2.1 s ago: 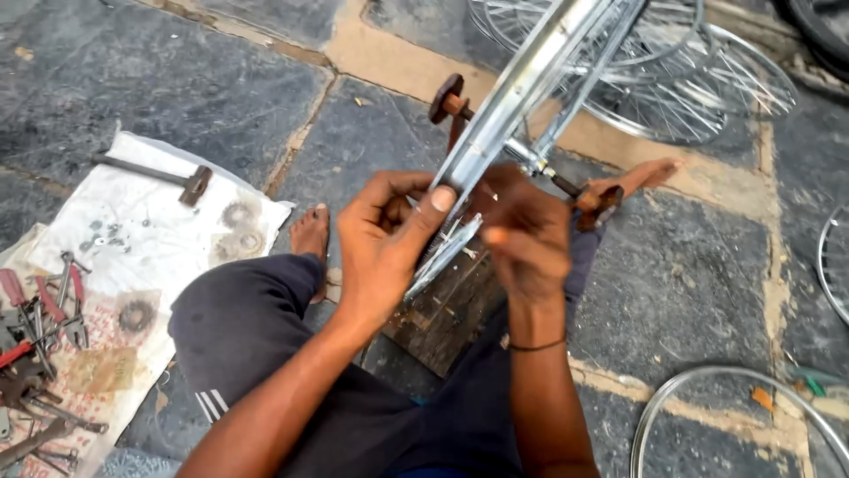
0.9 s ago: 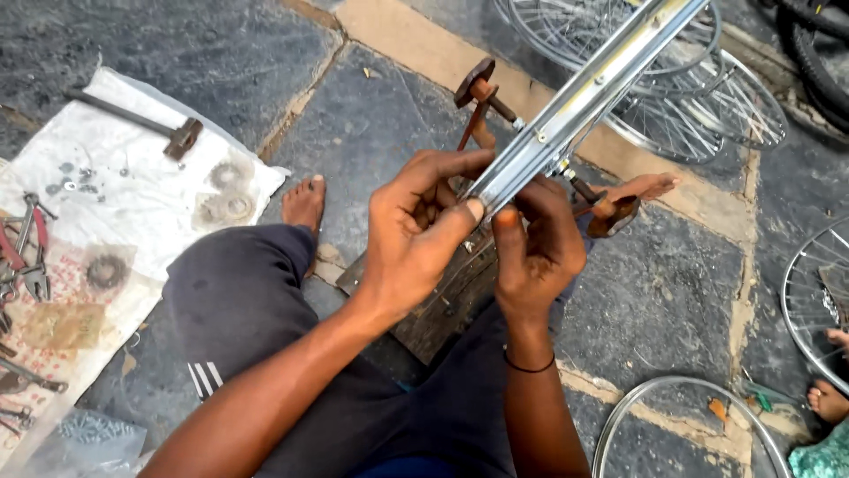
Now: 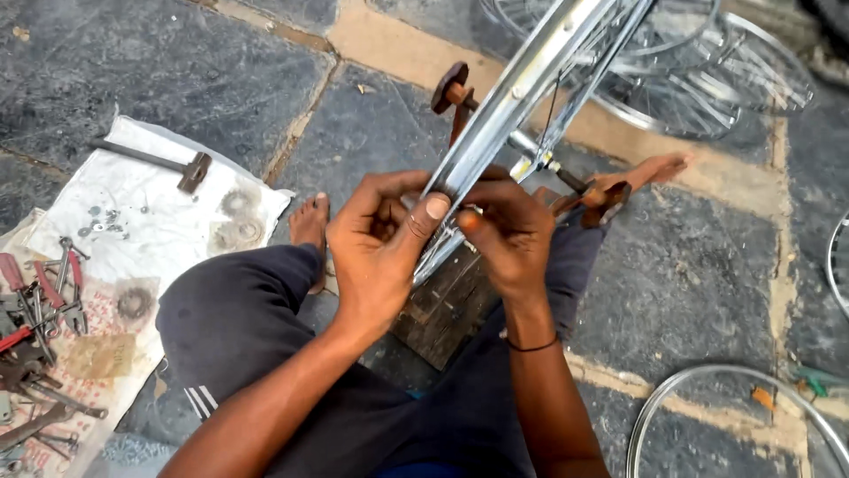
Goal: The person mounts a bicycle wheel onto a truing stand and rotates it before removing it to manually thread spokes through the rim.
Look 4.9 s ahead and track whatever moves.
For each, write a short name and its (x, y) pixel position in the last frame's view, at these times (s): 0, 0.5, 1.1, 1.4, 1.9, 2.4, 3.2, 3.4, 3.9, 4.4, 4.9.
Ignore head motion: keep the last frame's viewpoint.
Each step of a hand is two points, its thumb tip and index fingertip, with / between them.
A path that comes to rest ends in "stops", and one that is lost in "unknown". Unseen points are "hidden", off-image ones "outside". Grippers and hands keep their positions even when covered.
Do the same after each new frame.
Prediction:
chrome spoked bicycle wheel: (517, 126) (532, 127) (519, 108) (526, 120) (525, 115) (527, 115) (538, 92) (542, 86) (539, 91) (538, 79) (543, 82)
small round metal spoke key: (472, 211) (487, 209) (474, 175) (479, 210) (477, 209) (475, 207) hidden hidden hidden hidden hidden
left hand: (438, 201)/(427, 180) (441, 203)/(429, 179) (435, 183)/(426, 183) (440, 193)/(430, 177) (436, 187)/(426, 172) (435, 191)/(421, 168) stops
right hand: (460, 220)/(456, 193) (456, 218)/(459, 184) (464, 192)/(465, 150) (456, 195)/(468, 158) (457, 215)/(460, 163) (452, 212)/(459, 176) (451, 202)/(462, 148) (453, 209)/(459, 174) (448, 192)/(465, 150) (456, 201)/(462, 149) (461, 206)/(467, 152)

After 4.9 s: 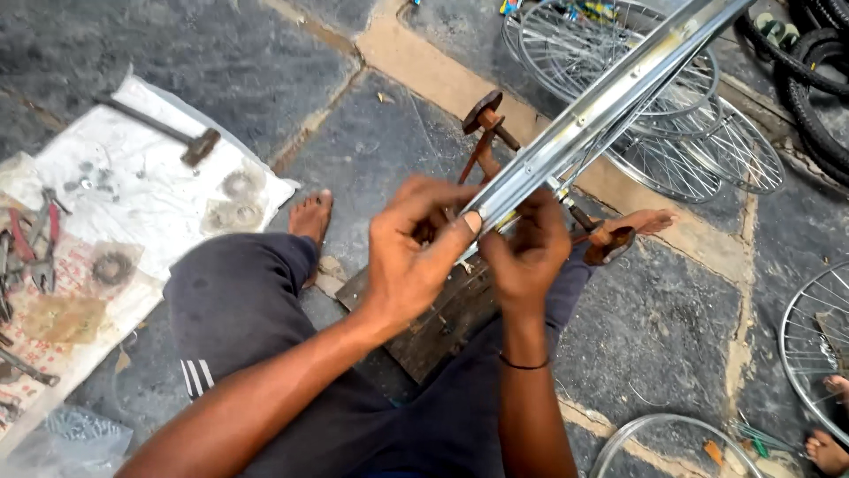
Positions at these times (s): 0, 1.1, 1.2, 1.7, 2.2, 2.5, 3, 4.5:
chrome spoked bicycle wheel: (580, 133) (561, 147) (561, 141) (555, 151) (567, 147) (570, 147) (571, 144) (581, 148)
small round metal spoke key: hidden (499, 225) (504, 209) (498, 224) (497, 232) (497, 232) (504, 224) hidden
left hand: (468, 217)/(467, 190) (461, 219)/(463, 189) (461, 216)/(462, 180) (470, 203)/(461, 202) (479, 210)/(469, 202) (483, 213)/(475, 206) (480, 212)/(473, 208) (480, 231)/(489, 205)
right hand: (481, 231)/(493, 183) (477, 223)/(488, 200) (490, 221)/(504, 204) (491, 231)/(493, 207) (481, 236)/(506, 193) (485, 239)/(505, 203) (480, 238)/(496, 212) (490, 239)/(515, 229)

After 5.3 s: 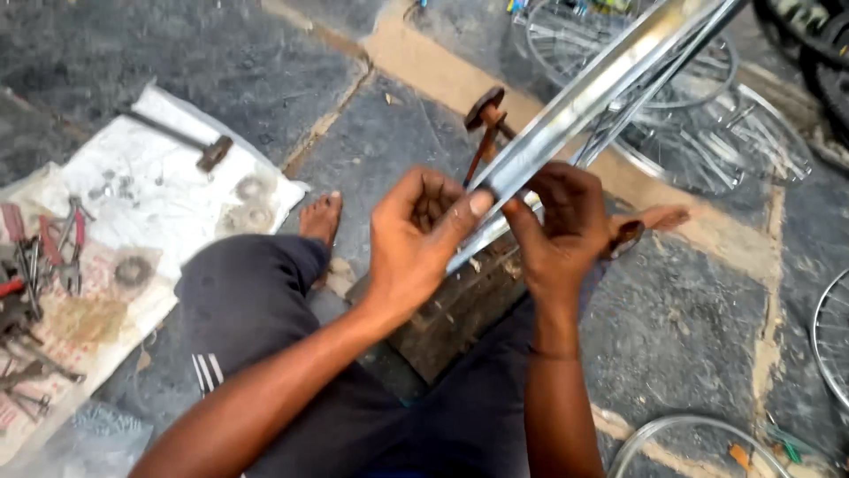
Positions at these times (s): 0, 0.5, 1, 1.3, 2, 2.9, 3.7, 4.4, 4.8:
chrome spoked bicycle wheel: (574, 126) (569, 148) (570, 149) (569, 145) (566, 155) (575, 140) (573, 131) (578, 122) (576, 134)
small round metal spoke key: (528, 199) (502, 204) (500, 205) (498, 205) (502, 217) hidden hidden hidden hidden
left hand: (477, 194)/(459, 201) (479, 202)/(474, 192) (473, 199)/(463, 189) (472, 199)/(459, 190) (474, 203)/(462, 187) (489, 207)/(472, 186) (491, 199)/(475, 179) (486, 213)/(494, 178) (486, 206)/(473, 195)
right hand: (507, 194)/(539, 163) (485, 206)/(500, 189) (507, 207)/(500, 184) (497, 211)/(481, 191) (481, 221)/(497, 191) (480, 209)/(507, 169) (487, 216)/(499, 162) (501, 222)/(515, 202) (495, 228)/(500, 200)

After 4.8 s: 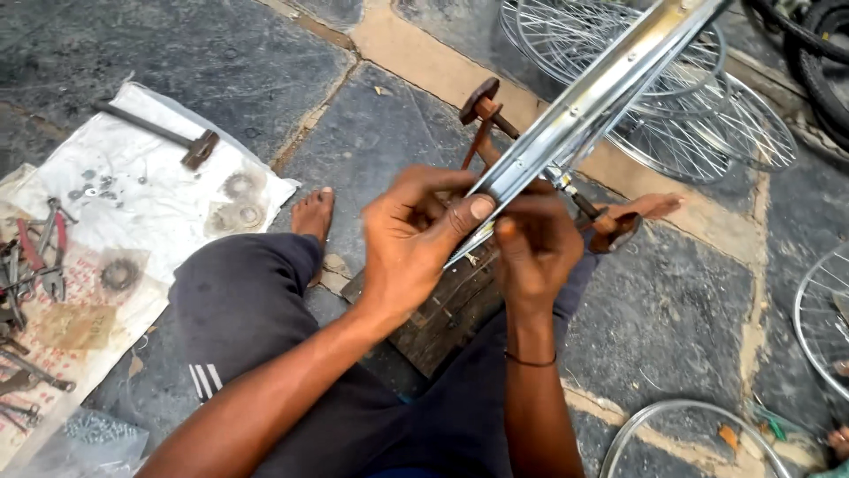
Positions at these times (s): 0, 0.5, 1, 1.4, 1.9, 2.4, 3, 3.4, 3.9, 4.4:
chrome spoked bicycle wheel: (574, 122) (571, 126) (558, 120) (570, 136) (563, 146) (568, 142) (572, 132) (570, 134) (571, 119) (576, 115)
small round metal spoke key: hidden (506, 211) (511, 191) (527, 182) (514, 222) (508, 216) (500, 210) (502, 208) (505, 205) (507, 202)
left hand: (480, 199)/(466, 188) (474, 211)/(480, 183) (459, 204)/(467, 148) (489, 185)/(476, 185) (476, 196)/(468, 183) (474, 196)/(468, 183) (478, 194)/(471, 180) (483, 198)/(479, 181) (481, 192)/(479, 171) (480, 194)/(486, 189)
right hand: (489, 221)/(495, 192) (475, 205)/(513, 188) (500, 204)/(525, 185) (516, 201)/(513, 175) (486, 215)/(503, 183) (489, 221)/(495, 193) (494, 221)/(506, 188) (492, 217)/(504, 192) (491, 210)/(511, 201) (488, 213)/(532, 182)

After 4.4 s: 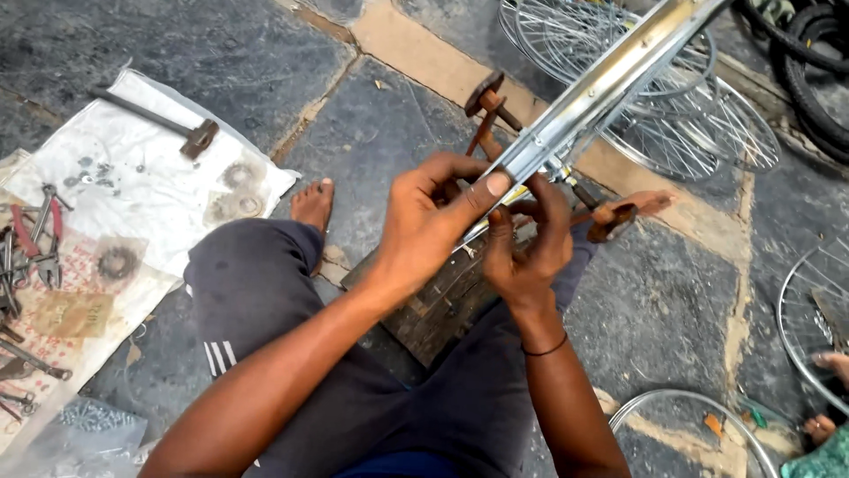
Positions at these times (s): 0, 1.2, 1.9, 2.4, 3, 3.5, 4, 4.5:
chrome spoked bicycle wheel: (581, 113) (570, 147) (561, 144) (591, 181) (565, 142) (555, 138) (563, 135) (581, 130)
small round metal spoke key: (513, 197) (507, 198) (496, 180) (513, 166) (486, 170) (501, 202) (506, 193) (489, 178)
left hand: (490, 186)/(494, 183) (485, 200)/(475, 167) (485, 177)/(478, 160) (507, 154)/(492, 151) (471, 167)/(460, 159) (475, 180)/(464, 168) (479, 179)/(479, 161) (474, 173)/(471, 158)
right hand: (494, 208)/(537, 178) (496, 204)/(518, 183) (490, 188)/(522, 168) (502, 171)/(524, 142) (491, 179)/(497, 158) (486, 213)/(484, 170) (503, 202)/(512, 189) (468, 183)/(496, 165)

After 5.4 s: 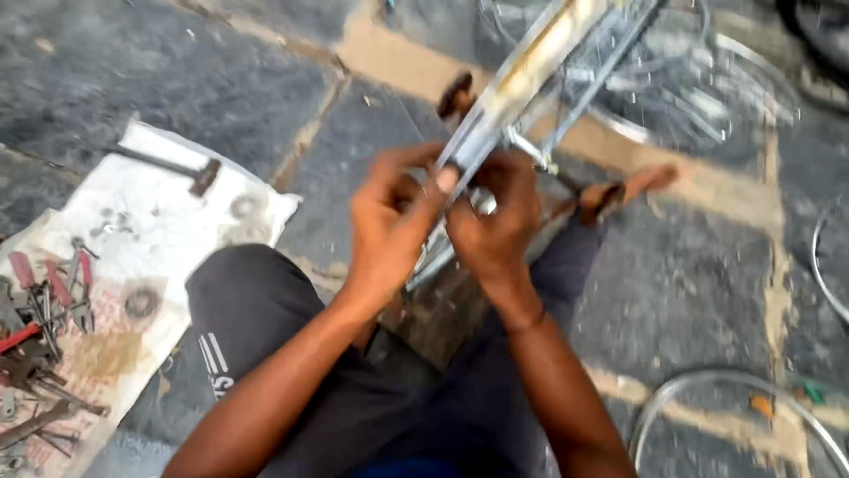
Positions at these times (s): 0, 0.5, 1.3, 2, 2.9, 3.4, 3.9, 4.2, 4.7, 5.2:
chrome spoked bicycle wheel: (524, 122) (514, 136) (516, 135) (516, 128) (535, 95) (518, 106) (514, 124) (518, 113) (509, 131) (507, 133)
small round metal spoke key: (482, 202) (467, 230) (461, 232) hidden hidden hidden (472, 218) (472, 209) (473, 195) (457, 202)
left hand: (445, 188)/(444, 172) (440, 184)/(439, 174) (446, 186)/(445, 172) (434, 206)/(448, 179) (452, 207)/(460, 180) (437, 201)/(443, 171) (439, 215)/(449, 190) (435, 208)/(434, 181) (433, 182)/(426, 191) (440, 185)/(437, 185)
right hand: (456, 199)/(479, 182) (455, 204)/(469, 186) (455, 202)/(486, 174) (466, 212)/(484, 194) (471, 204)/(500, 188) (460, 210)/(474, 196) (468, 218)/(484, 193) (453, 208)/(465, 193) (483, 201)/(500, 169) (450, 210)/(462, 163)

